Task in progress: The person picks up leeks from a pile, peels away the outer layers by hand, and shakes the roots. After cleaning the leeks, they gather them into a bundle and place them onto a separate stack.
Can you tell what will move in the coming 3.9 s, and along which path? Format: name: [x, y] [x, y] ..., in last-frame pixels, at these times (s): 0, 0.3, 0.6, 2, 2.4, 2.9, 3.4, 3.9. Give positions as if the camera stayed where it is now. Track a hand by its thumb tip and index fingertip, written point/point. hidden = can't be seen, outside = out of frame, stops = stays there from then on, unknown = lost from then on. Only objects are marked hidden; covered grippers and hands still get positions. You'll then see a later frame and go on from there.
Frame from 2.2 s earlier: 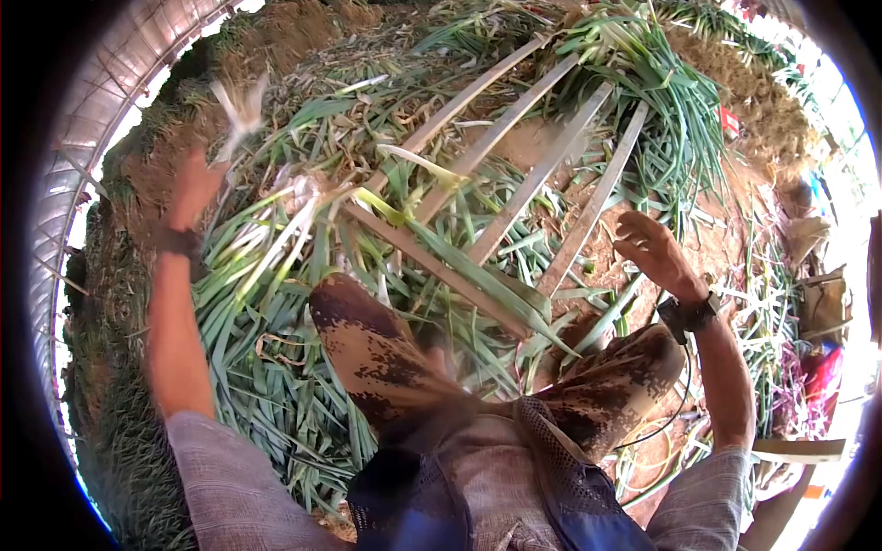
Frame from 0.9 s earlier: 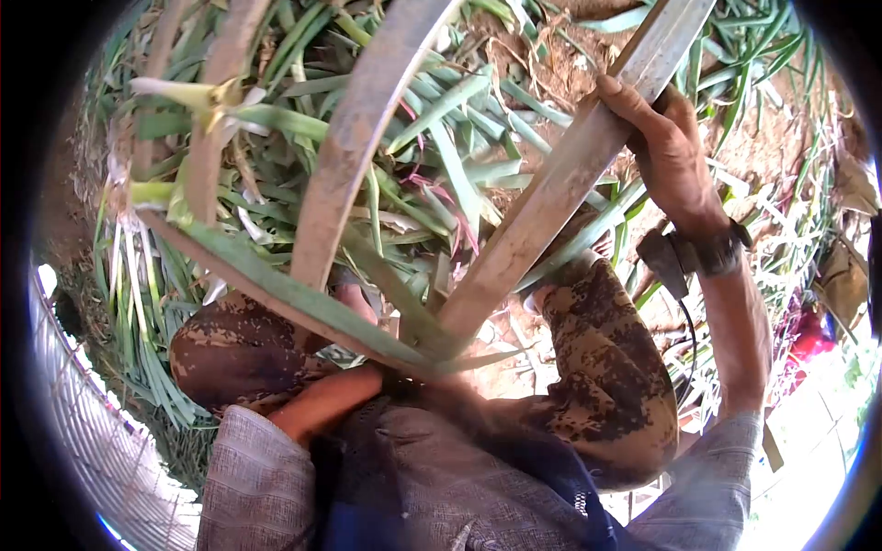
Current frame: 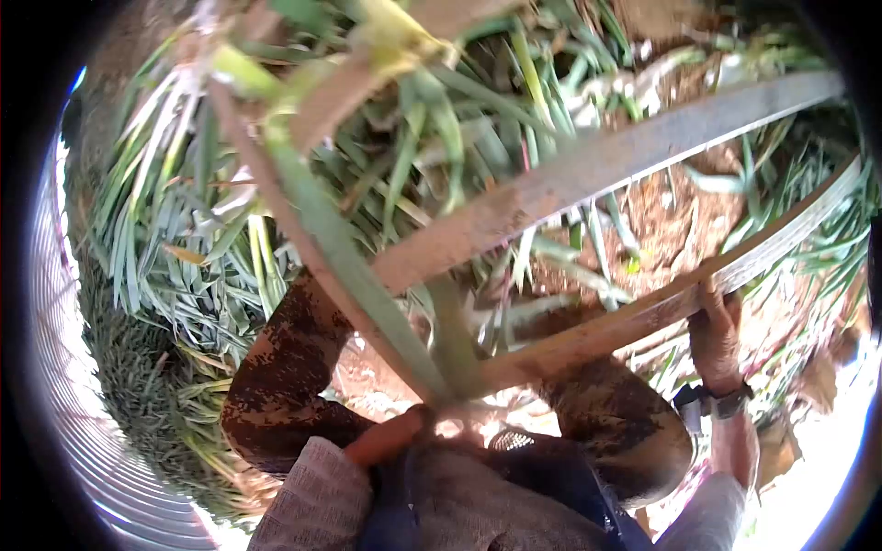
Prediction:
small stool: [469, 424] [462, 406] hidden hidden hidden [352, 412] [337, 415] [337, 415]
left hand: [505, 394]/[504, 381] [501, 365]/[504, 347] [419, 479]/[429, 462] [253, 492]/[255, 475] [215, 492]/[216, 482] [166, 396]/[167, 390] [171, 426]/[168, 420] [167, 428]/[167, 423]
right hand: [710, 279]/[702, 265] [711, 281]/[696, 281] [664, 395]/[671, 369] [234, 515]/[226, 490] [362, 439]/[362, 432] [359, 435]/[364, 429] [250, 366]/[255, 351] [139, 281]/[133, 254]

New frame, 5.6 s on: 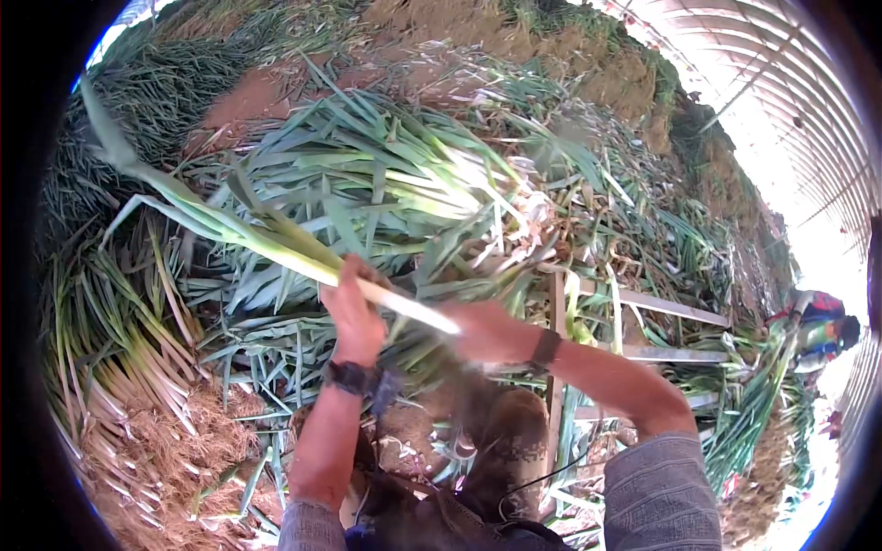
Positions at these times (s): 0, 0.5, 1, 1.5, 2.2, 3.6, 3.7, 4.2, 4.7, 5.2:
pair of leeks: [324, 269] [403, 330] [348, 299] [344, 302] [471, 450] hidden hidden hidden hidden hidden
bundle of leeks: hidden hidden hidden hidden hidden hidden hidden hidden [476, 318] [475, 230]
left hand: [376, 261]/[372, 260] [402, 283]/[399, 284] [331, 261]/[330, 258] [326, 268]/[331, 272] [441, 523]/[435, 501] [396, 334]/[405, 333] [406, 333]/[415, 334] [427, 342]/[433, 344] [439, 356]/[439, 353] [468, 367]/[467, 366]
right hand: [453, 328]/[444, 309] [487, 424]/[486, 416] [638, 384]/[651, 346] [593, 447]/[594, 435] [465, 442]/[461, 425] [510, 229]/[514, 211] [500, 218]/[499, 207] [509, 291]/[494, 275] [508, 287]/[506, 283] [512, 230]/[491, 210]

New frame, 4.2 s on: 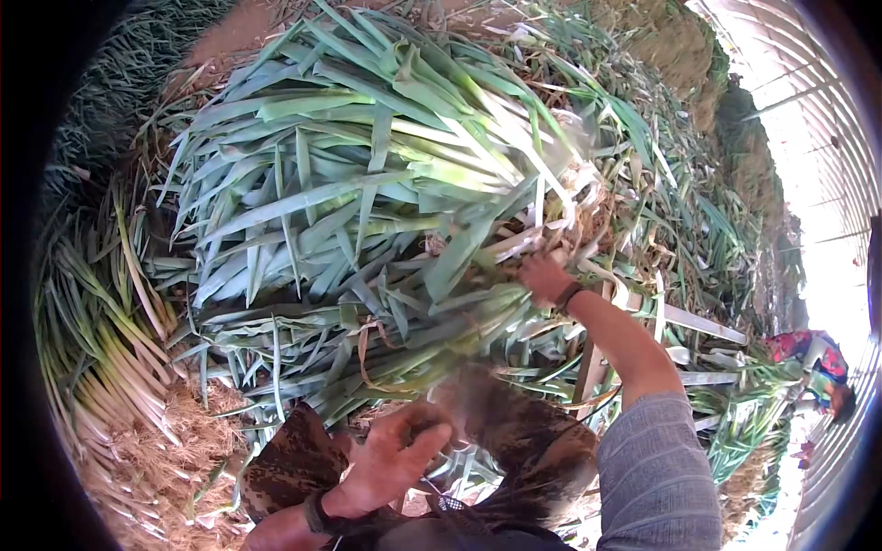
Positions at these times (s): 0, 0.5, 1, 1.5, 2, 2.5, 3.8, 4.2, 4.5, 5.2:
bundle of leeks: hidden [494, 312] [526, 248] [502, 416] [361, 431] [360, 425] [309, 333] [437, 488] [394, 470] [416, 484]
left hand: [441, 426]/[448, 420] [455, 444]/[454, 431] [494, 465]/[491, 454] [496, 417]/[496, 395] [269, 390]/[280, 355] [318, 422]/[361, 407] [331, 336]/[322, 339] [437, 490]/[414, 468] [414, 490]/[405, 470] [429, 508]/[417, 489]
right hand: [539, 287]/[523, 265] [538, 281]/[535, 273] [582, 259]/[555, 221] [550, 462]/[575, 419] [606, 470]/[618, 443] [638, 416]/[633, 408] [691, 492]/[707, 481] [479, 490]/[495, 451] [612, 538]/[613, 522] [527, 504]/[525, 477]

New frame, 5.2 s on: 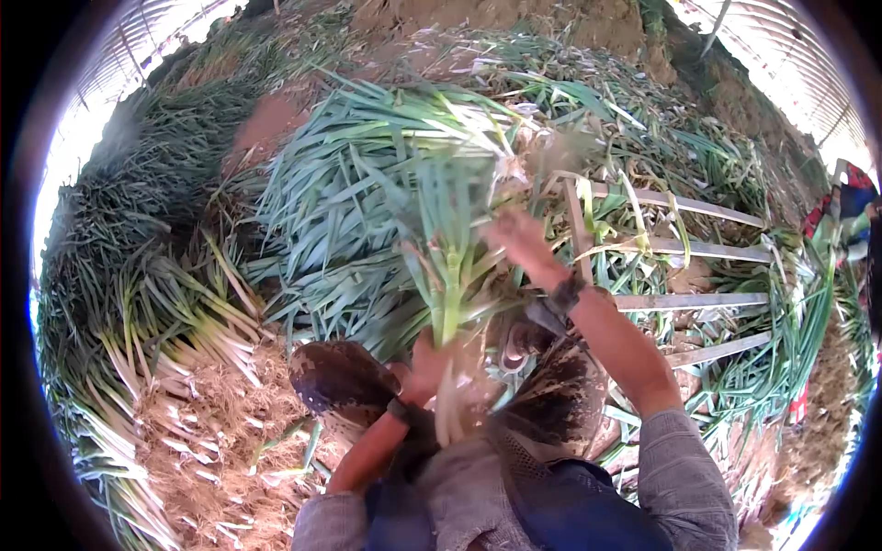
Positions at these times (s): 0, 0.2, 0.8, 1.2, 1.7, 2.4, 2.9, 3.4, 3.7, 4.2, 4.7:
bundle of leeks: [446, 310] [445, 301] [447, 302] [439, 315] [438, 317] [469, 330] [466, 308] [448, 298] [440, 305] [387, 318] [386, 321]
small handful of leeks: hidden hidden hidden hidden hidden hidden hidden hidden hidden [460, 278] [452, 295]
left hand: [461, 335]/[451, 324] [460, 338]/[452, 328] [453, 333]/[452, 334] [447, 336]/[447, 340] [443, 341]/[442, 342] [481, 369]/[481, 376] [477, 372]/[477, 370] [463, 381]/[466, 368] [455, 375]/[454, 369] [413, 321]/[417, 318] [420, 328]/[423, 329]
right hand: [485, 216]/[485, 213] [461, 277]/[464, 283] [463, 287]/[461, 286] [531, 249]/[523, 260] [504, 279]/[492, 281] [654, 210]/[664, 202] [494, 258]/[496, 240] [481, 234]/[476, 211] [498, 191]/[496, 193] [511, 254]/[506, 248] [495, 280]/[491, 270]

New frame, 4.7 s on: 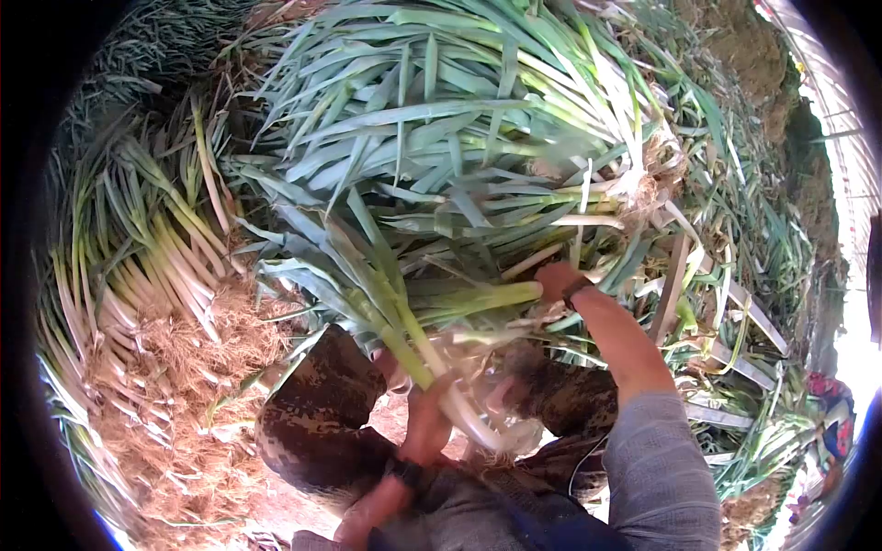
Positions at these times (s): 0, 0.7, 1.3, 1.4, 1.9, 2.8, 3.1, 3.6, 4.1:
bundle of leeks: [402, 337] [421, 335] [418, 334] [420, 334] [396, 351] [427, 342] [385, 281] [373, 274] [380, 327]
small handful of leeks: [489, 296] [839, 296] hidden hidden hidden hidden hidden hidden hidden
left hand: [448, 371]/[449, 362] [470, 364]/[470, 343] [434, 333]/[454, 321] [430, 329]/[450, 319] [417, 328]/[440, 318] [456, 334]/[459, 315] [423, 284]/[428, 274] [409, 282]/[411, 275] [415, 300]/[415, 292]
right hand: [545, 295]/[544, 277] [769, 300]/[790, 243] [478, 408]/[477, 352] [486, 414]/[488, 362] [521, 457]/[495, 420] [538, 422]/[544, 383] [519, 525]/[524, 509] [524, 545]/[522, 534] [483, 457]/[499, 448]

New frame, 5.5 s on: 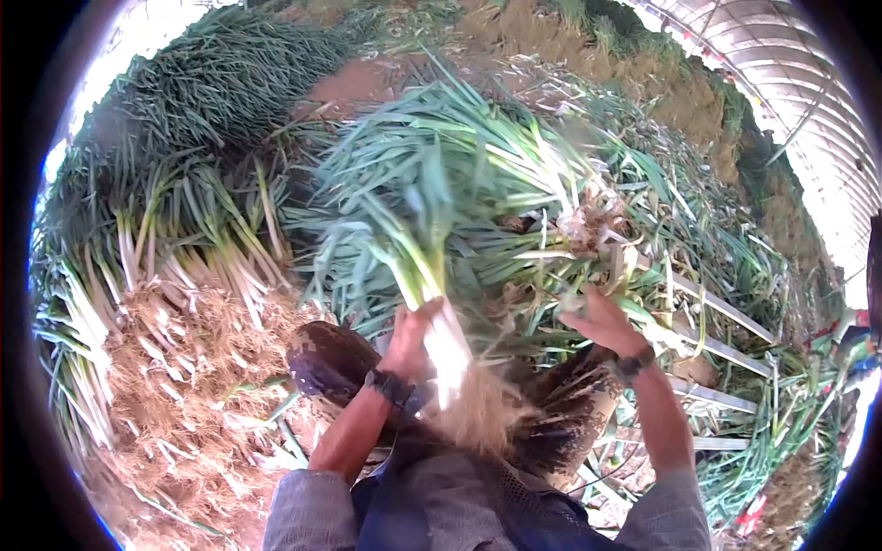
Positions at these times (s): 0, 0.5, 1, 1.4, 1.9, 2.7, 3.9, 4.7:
bundle of leeks: [427, 296] [464, 346] [260, 235] hidden hidden hidden hidden hidden
pair of leeks: hidden hidden hidden hidden hidden hidden [487, 183] [459, 191]
small stool: hidden hidden hidden hidden hidden [457, 345] [478, 317] hidden
left hand: [440, 295]/[446, 299] [458, 430]/[453, 393] [288, 367]/[257, 314] [65, 354]/[63, 371] [289, 220]/[295, 217] [437, 168]/[445, 170] [507, 196]/[502, 202] [449, 154]/[450, 162]
right hand: [563, 316]/[582, 285] [483, 316]/[466, 311] [301, 319]/[284, 210] [369, 317]/[367, 275] [465, 432]/[459, 424] [463, 388]/[466, 389] [507, 257]/[509, 238] [681, 242]/[692, 216]

